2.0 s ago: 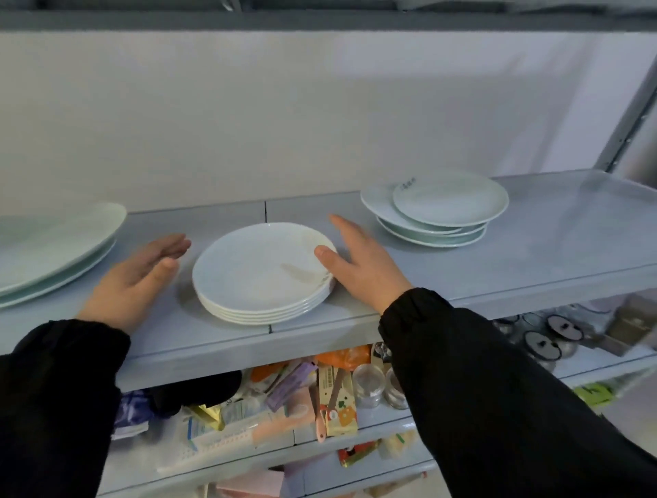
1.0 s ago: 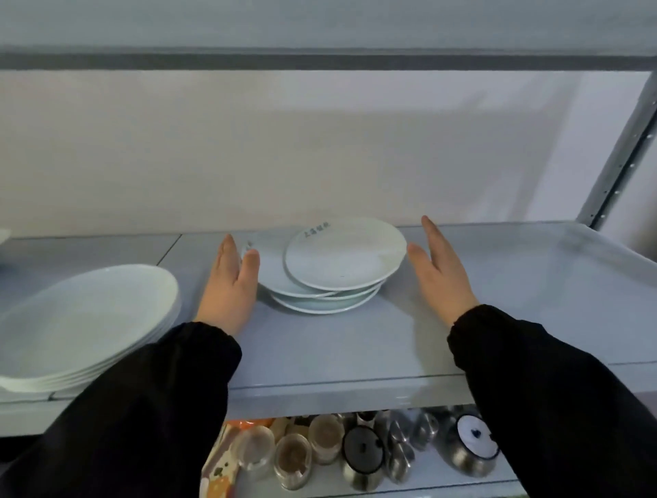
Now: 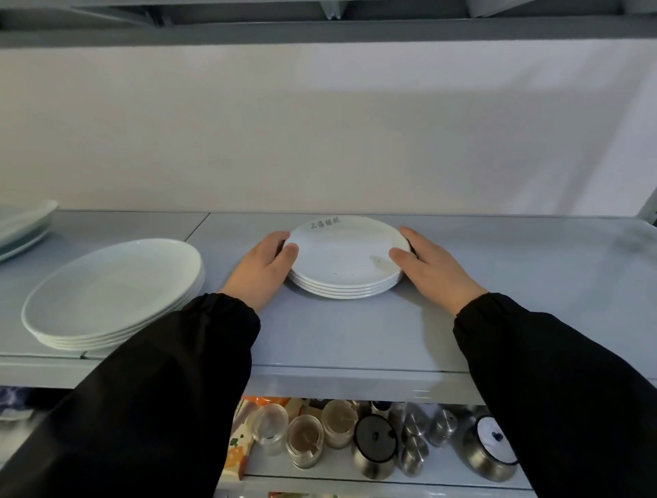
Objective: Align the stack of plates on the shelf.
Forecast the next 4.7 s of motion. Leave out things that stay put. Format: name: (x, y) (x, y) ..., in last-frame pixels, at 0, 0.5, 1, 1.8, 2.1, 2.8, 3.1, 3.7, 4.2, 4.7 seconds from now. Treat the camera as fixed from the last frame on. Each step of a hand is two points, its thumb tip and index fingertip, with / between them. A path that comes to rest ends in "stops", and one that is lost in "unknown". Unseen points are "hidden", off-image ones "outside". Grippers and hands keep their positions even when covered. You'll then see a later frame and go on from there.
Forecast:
stack of white plates with blue lettering: (346, 256) (342, 262) (316, 282) (313, 299) (315, 300) (315, 298) (316, 298) (316, 298) (289, 287) (289, 287)
left hand: (291, 246)/(296, 238) (303, 260)/(302, 248) (279, 331)/(264, 262) (263, 356)/(253, 271) (263, 357)/(253, 270) (273, 360)/(265, 279) (274, 357)/(265, 277) (250, 321)/(244, 262) outside outside
right hand: (393, 250)/(388, 246) (395, 256)/(386, 245) (364, 296)/(366, 254) (361, 339)/(366, 266) (360, 336)/(364, 270) (357, 342)/(363, 268) (357, 345)/(362, 267) (363, 321)/(371, 259) (208, 249)/(259, 188) outside

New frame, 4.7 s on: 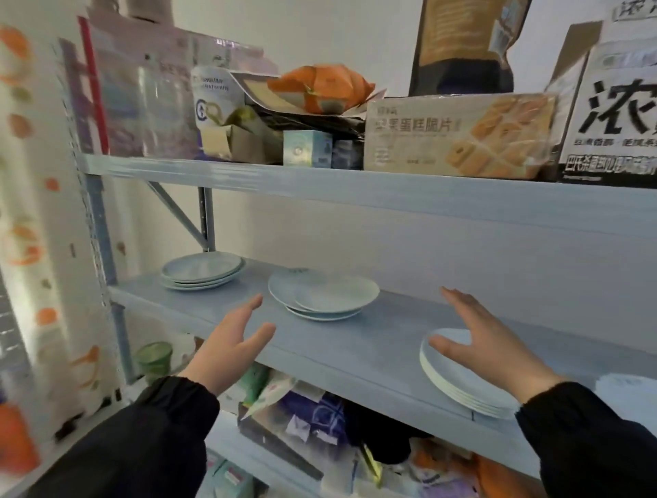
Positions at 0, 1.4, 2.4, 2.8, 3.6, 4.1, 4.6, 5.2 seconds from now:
stack of three plain white plates: (323, 294) (323, 294) (314, 295) (313, 295) (310, 304) (309, 311) (325, 322) (320, 322)
left hand: (271, 322)/(260, 292) (272, 264)/(276, 259) (286, 280)/(293, 279) (292, 292)/(295, 287) (287, 309)/(296, 289) (284, 313)/(290, 297) (298, 319)/(296, 300) (299, 339)/(300, 306)
right hand: (430, 336)/(443, 284) (344, 291)/(368, 271) (338, 302)/(357, 299) (340, 308)/(358, 298) (342, 320)/(371, 309) (345, 330)/(373, 315) (357, 341)/(387, 323) (345, 345)/(384, 325)

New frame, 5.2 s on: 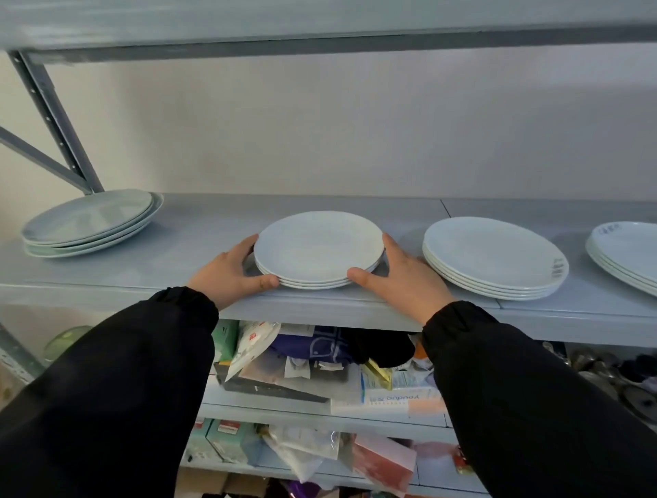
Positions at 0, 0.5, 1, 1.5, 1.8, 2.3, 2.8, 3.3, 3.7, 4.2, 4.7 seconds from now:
stack of three plain white plates: (318, 249) (325, 246) (325, 250) (332, 250) (328, 250) (330, 252) (366, 250) stops
left hand: (282, 277)/(264, 235) (280, 268)/(270, 230) (273, 274)/(271, 237) (277, 272)/(270, 241) (275, 272)/(269, 238) (272, 271)/(269, 235) (251, 271)/(252, 242) (216, 248)/(220, 227) (129, 244)/(125, 218) outside (38, 253)/(39, 211)
right hand: (347, 269)/(377, 232) (354, 262)/(377, 238) (378, 267)/(383, 254) (357, 277)/(379, 246) (355, 279)/(383, 241) (350, 280)/(382, 234) (348, 264)/(369, 236) (312, 247)/(343, 211) (200, 236)/(223, 188) (106, 229)/(141, 197) (135, 204)/(163, 190)

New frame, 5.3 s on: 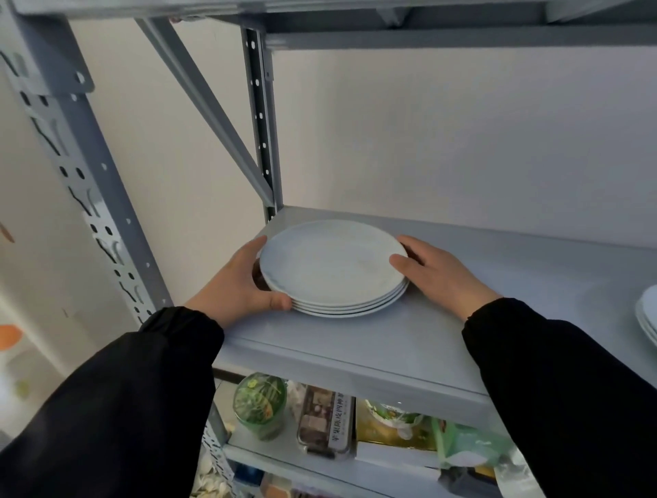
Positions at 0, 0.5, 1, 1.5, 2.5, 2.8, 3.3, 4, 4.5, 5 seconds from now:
stack of three plain white plates: (648, 313) (648, 313) (648, 313) (648, 313) (648, 313) (648, 313) (648, 313) (648, 313) (648, 313) (656, 334)
stack of four pale plates with lettering: (333, 267) (338, 267) (338, 258) (337, 259) (393, 275) (452, 291) (483, 306) (485, 307) (458, 295) (458, 295)
left hand: (298, 301)/(275, 235) (300, 305)/(287, 251) (285, 282)/(280, 246) (291, 296)/(285, 244) (370, 323)/(346, 251) (430, 343)/(410, 263) (453, 350)/(434, 275) (449, 344)/(425, 274) (466, 298)/(431, 246) outside
right hand: (392, 256)/(383, 247) (401, 250)/(387, 241) (407, 241)/(402, 243) (397, 253)/(386, 243) (449, 316)/(469, 249) (520, 344)/(535, 274) (574, 377)/(592, 289) (585, 380)/(584, 299) outside outside

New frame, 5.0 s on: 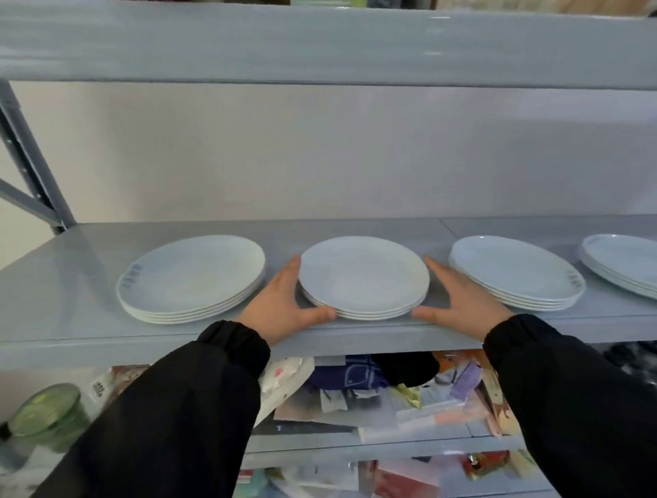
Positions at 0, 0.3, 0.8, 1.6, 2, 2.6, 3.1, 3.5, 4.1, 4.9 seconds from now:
stack of small white plates: (516, 271) (516, 271) (516, 271) (516, 271) (516, 271) (503, 273) (514, 274) (521, 272) stops
left hand: (340, 311)/(320, 256) (341, 315)/(322, 258) (341, 313)/(323, 259) (337, 282)/(311, 242) (525, 306)/(482, 252) (533, 305)/(486, 260) (532, 303)/(475, 257) (638, 279)/(601, 226) outside/(631, 254) outside/(628, 254)
right hand: (408, 310)/(417, 252) (408, 314)/(413, 254) (409, 313)/(414, 258) (452, 308)/(461, 246) (571, 306)/(572, 247) (586, 304)/(566, 262) (580, 304)/(569, 262) outside outside outside

